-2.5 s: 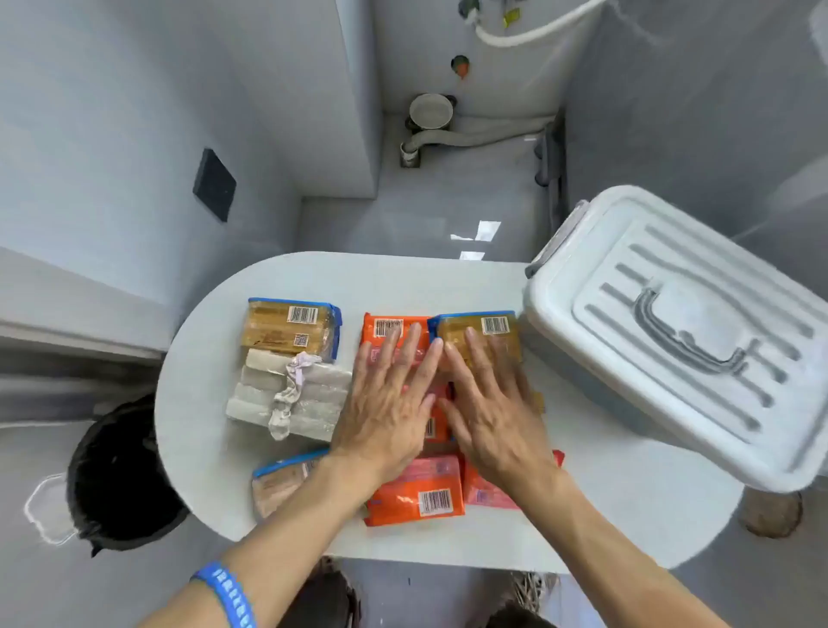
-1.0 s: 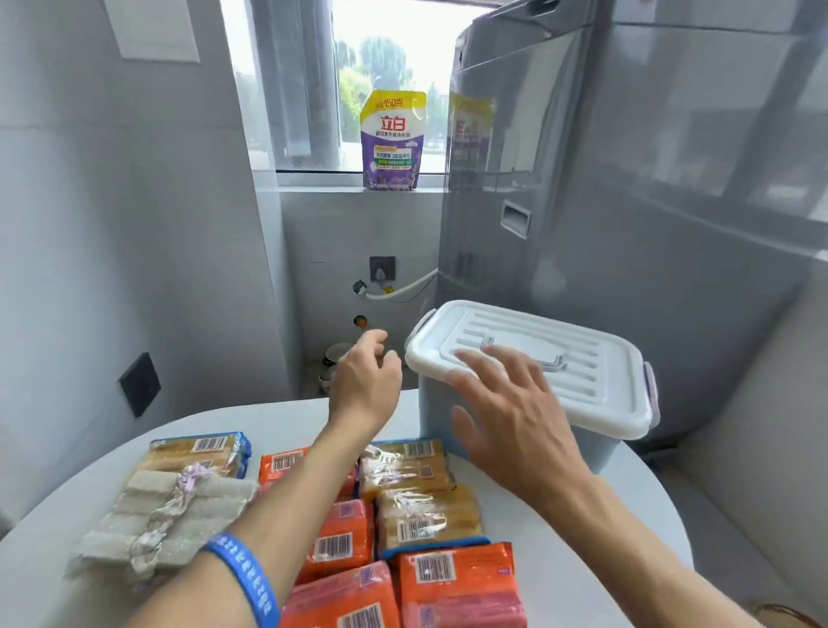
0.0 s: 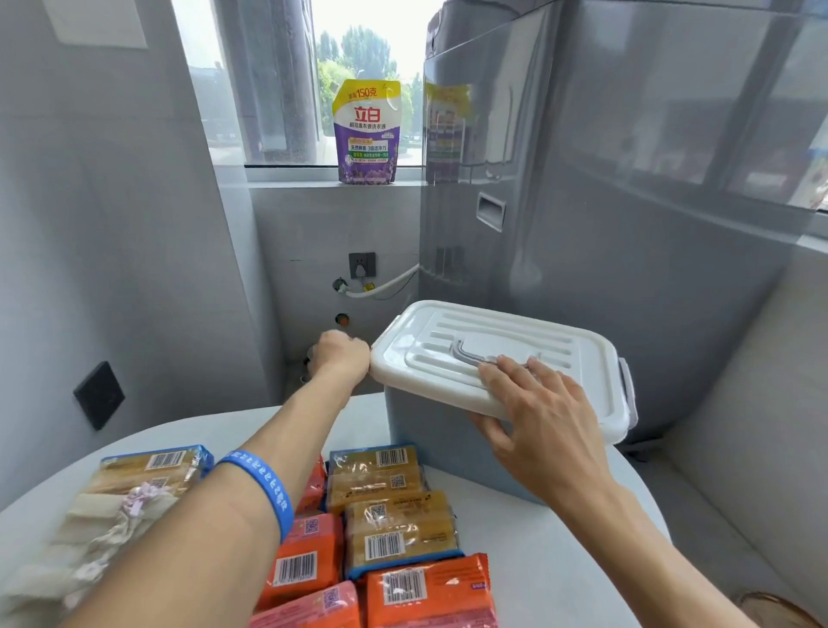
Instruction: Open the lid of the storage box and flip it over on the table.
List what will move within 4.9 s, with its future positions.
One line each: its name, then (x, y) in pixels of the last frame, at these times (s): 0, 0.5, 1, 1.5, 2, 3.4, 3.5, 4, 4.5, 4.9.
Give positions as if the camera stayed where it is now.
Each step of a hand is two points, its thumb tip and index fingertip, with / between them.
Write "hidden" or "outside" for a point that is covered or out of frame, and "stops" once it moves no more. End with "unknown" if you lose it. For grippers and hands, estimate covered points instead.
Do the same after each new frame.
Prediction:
white ribbed box lid with handle: (498, 360) (494, 361) (494, 368) (500, 362) (499, 353) (585, 329) (557, 366) (519, 439) (525, 478) (525, 478)
light blue plastic storage box: (466, 434) (466, 434) (466, 434) (466, 434) (466, 434) (306, 292) (270, 291) (422, 315) (551, 399) (533, 391)
left hand: (354, 339)/(354, 341) (482, 368)/(488, 348) (515, 431)/(486, 354) (429, 353)/(394, 340) (437, 339)/(425, 322) (324, 325)/(328, 313) (300, 324)/(298, 310) (427, 351)/(427, 339) (491, 354)/(470, 317) (444, 345)/(437, 352)
right hand: (475, 418)/(486, 375) (611, 375)/(621, 400) (632, 419)/(627, 427) (577, 388)/(594, 388) (553, 381)/(578, 350) (602, 419)/(615, 411) (581, 443)/(594, 435) (590, 430)/(589, 419) (669, 395)/(618, 426) (643, 419)/(608, 446)

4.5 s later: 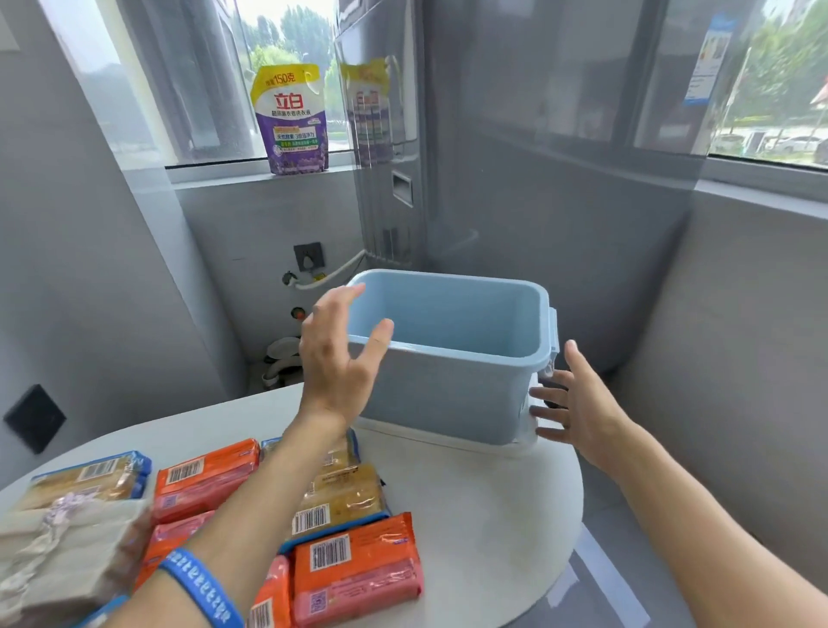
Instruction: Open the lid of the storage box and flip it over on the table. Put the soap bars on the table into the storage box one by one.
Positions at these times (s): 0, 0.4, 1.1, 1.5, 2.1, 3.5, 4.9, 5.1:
white ribbed box lid with handle: (446, 436) (446, 436) (415, 427) (415, 437) stops
light blue plastic storage box: (446, 359) (443, 355) (418, 350) (427, 353) stops
yellow soap bar in blue-edged wrapper: (336, 505) (336, 505) (336, 505) (336, 505) (340, 507) (389, 322) hidden hidden
orange wrapped soap bar: (356, 567) (356, 567) (356, 567) (356, 567) (346, 584) (467, 332) hidden hidden
yellow soap bar in blue-edged wrapper: (330, 453) (330, 453) (330, 453) (330, 453) (330, 453) (330, 453) (288, 460) (294, 458)
left hand: (387, 325)/(370, 292) (347, 322)/(354, 330) (314, 339)/(336, 365) (326, 393)/(326, 387) (329, 542)/(343, 491) (391, 330)/(372, 321) (225, 467)/(227, 435) (236, 490)/(233, 436)
right hand: (563, 343)/(529, 377) (550, 368)/(526, 397) (497, 428)/(485, 399) (503, 443)/(530, 457) outside/(364, 539) (455, 326)/(462, 313) (302, 468)/(290, 444) (292, 489)/(298, 433)

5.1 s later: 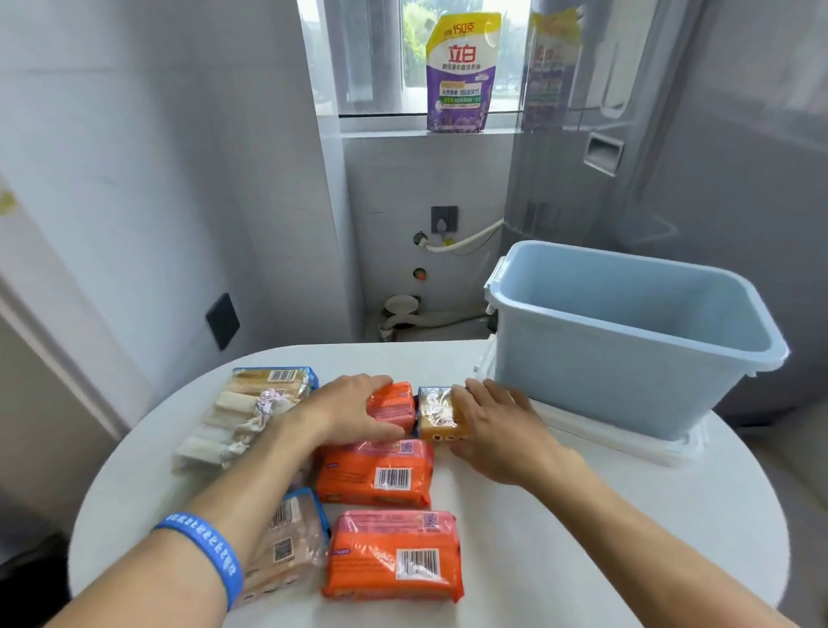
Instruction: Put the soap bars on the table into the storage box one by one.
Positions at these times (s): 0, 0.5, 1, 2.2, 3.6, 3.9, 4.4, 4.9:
orange wrapped soap bar: (384, 407) (386, 310) (496, 241) (553, 320) (518, 355) stops
yellow soap bar in blue-edged wrapper: (446, 412) (499, 354) (646, 246) (613, 340) (600, 375) hidden hidden hidden
orange wrapped soap bar: (375, 471) (375, 471) (375, 471) (375, 471) (375, 471) (386, 466) (383, 409) (456, 317)
orange wrapped soap bar: (393, 554) (393, 554) (393, 554) (393, 554) (393, 554) (393, 554) (424, 516) (623, 358)
left hand: (397, 427)/(391, 377) (379, 284)/(401, 282) (511, 213)/(527, 217) (521, 308)/(533, 309) (525, 317)/(531, 312) (400, 485)/(409, 445) (395, 394)/(396, 390) (479, 280)/(511, 295)
right hand: (448, 441)/(455, 389) (505, 323)/(468, 357) (642, 218)/(627, 234) (625, 351)/(621, 342) (606, 326)/(590, 310) (439, 467)/(439, 467) (435, 550)/(442, 480) (632, 294)/(579, 315)

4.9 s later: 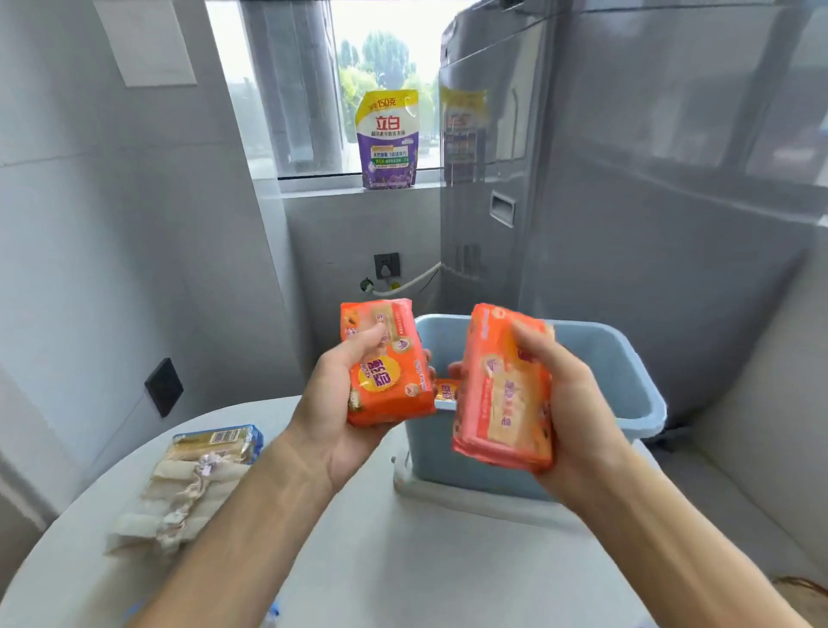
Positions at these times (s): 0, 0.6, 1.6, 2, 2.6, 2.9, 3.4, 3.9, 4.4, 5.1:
orange wrapped soap bar: (386, 361) (504, 388) (496, 391) (496, 391) (496, 391) (496, 391) hidden hidden hidden hidden
orange wrapped soap bar: (506, 386) (564, 392) (569, 397) stops
white soap bundle in tied plastic bag: (175, 502) (175, 502) (237, 492) (234, 483) (363, 355) (467, 322) (472, 368) (463, 372) (457, 363) (457, 363)
tan soap bar in clear and blue wrapper: hidden hidden (183, 627) (204, 589) (468, 329) (530, 344) (516, 381) (520, 389) stops
left hand: (389, 332)/(420, 341) (509, 392)/(494, 377) (213, 556)/(243, 458) (219, 535)/(226, 451) (374, 326)/(379, 337) (497, 300)/(445, 279) (494, 374)/(454, 348) (472, 347)/(451, 338) (240, 404)/(203, 362) (222, 424)/(226, 394)
right hand: (499, 335)/(464, 355) (549, 380)/(553, 370) (229, 627)/(231, 565) (223, 620)/(282, 580) (462, 335)/(439, 331) (518, 351)/(515, 346) (517, 394)/(533, 398) (519, 365)/(544, 366) (263, 420)/(265, 385) (209, 441)/(230, 435)

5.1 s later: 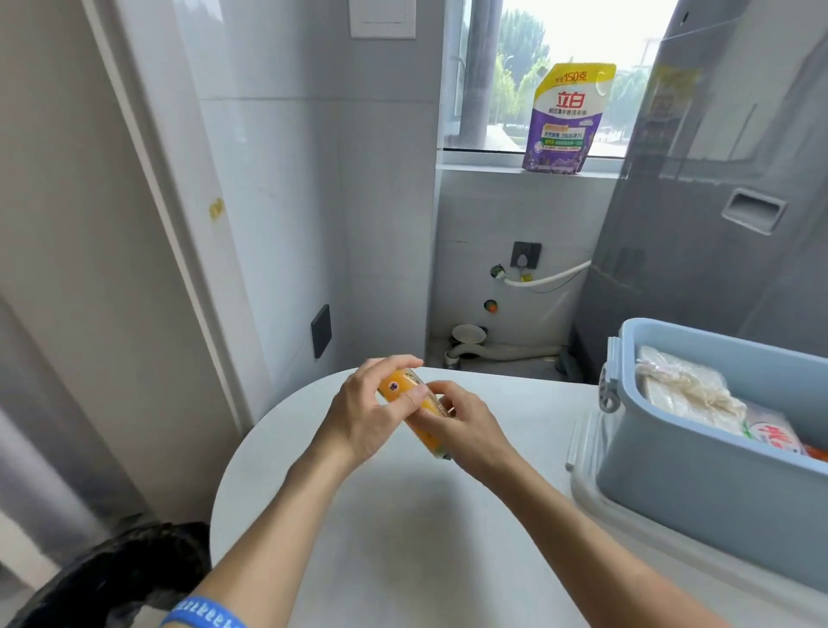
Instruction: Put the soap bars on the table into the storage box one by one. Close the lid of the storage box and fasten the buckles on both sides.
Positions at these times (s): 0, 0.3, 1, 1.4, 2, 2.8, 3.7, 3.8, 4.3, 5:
white ribbed box lid with handle: (699, 562) (699, 562) (699, 562) (699, 562) (699, 562) (699, 562) (744, 512) (742, 513) outside (571, 372)
light blue plastic storage box: (724, 453) (724, 453) (724, 453) (724, 453) (759, 460) (575, 399) (535, 404) (530, 399) (555, 416) (558, 459)
yellow soap bar in blue-edged wrapper: (417, 409) (737, 362) outside outside outside outside outside outside outside hidden
left hand: (434, 387)/(434, 357) (721, 302)/(687, 256) outside/(776, 466) (810, 497)/(760, 456) (662, 407)/(654, 385) (470, 382)/(470, 359) (646, 428)/(631, 407) (638, 415)/(623, 408) (650, 443)/(665, 423) (453, 358)/(450, 343)
right hand: (416, 401)/(422, 398) (700, 306)/(624, 326) outside outside outside (739, 414)/(726, 373) (691, 568)/(707, 509) (701, 574)/(719, 516) outside (588, 393)/(563, 374)

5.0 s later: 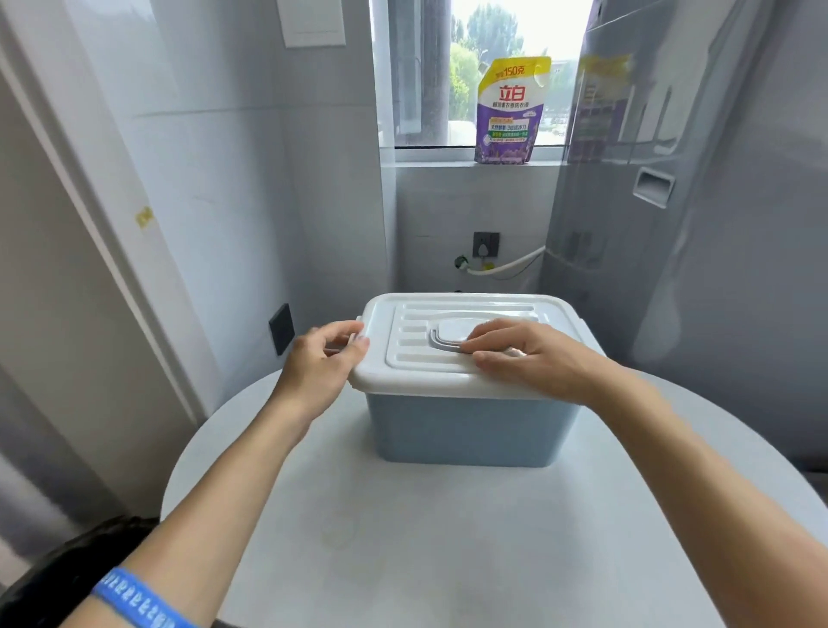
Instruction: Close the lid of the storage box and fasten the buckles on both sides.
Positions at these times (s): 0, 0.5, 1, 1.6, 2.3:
white ribbed box lid with handle: (472, 342) (474, 340) (474, 340) (473, 340) (486, 301)
light blue plastic storage box: (472, 421) (472, 421) (472, 421) (472, 419) (485, 369)
left hand: (367, 337)/(367, 325) (370, 344)/(377, 357) (366, 345)/(358, 341) (381, 355)/(363, 329) (410, 314)/(401, 298)
right hand: (484, 358)/(466, 344) (560, 349)/(572, 365) (574, 341)/(573, 351) (578, 353)/(569, 347) (571, 308)/(562, 299)

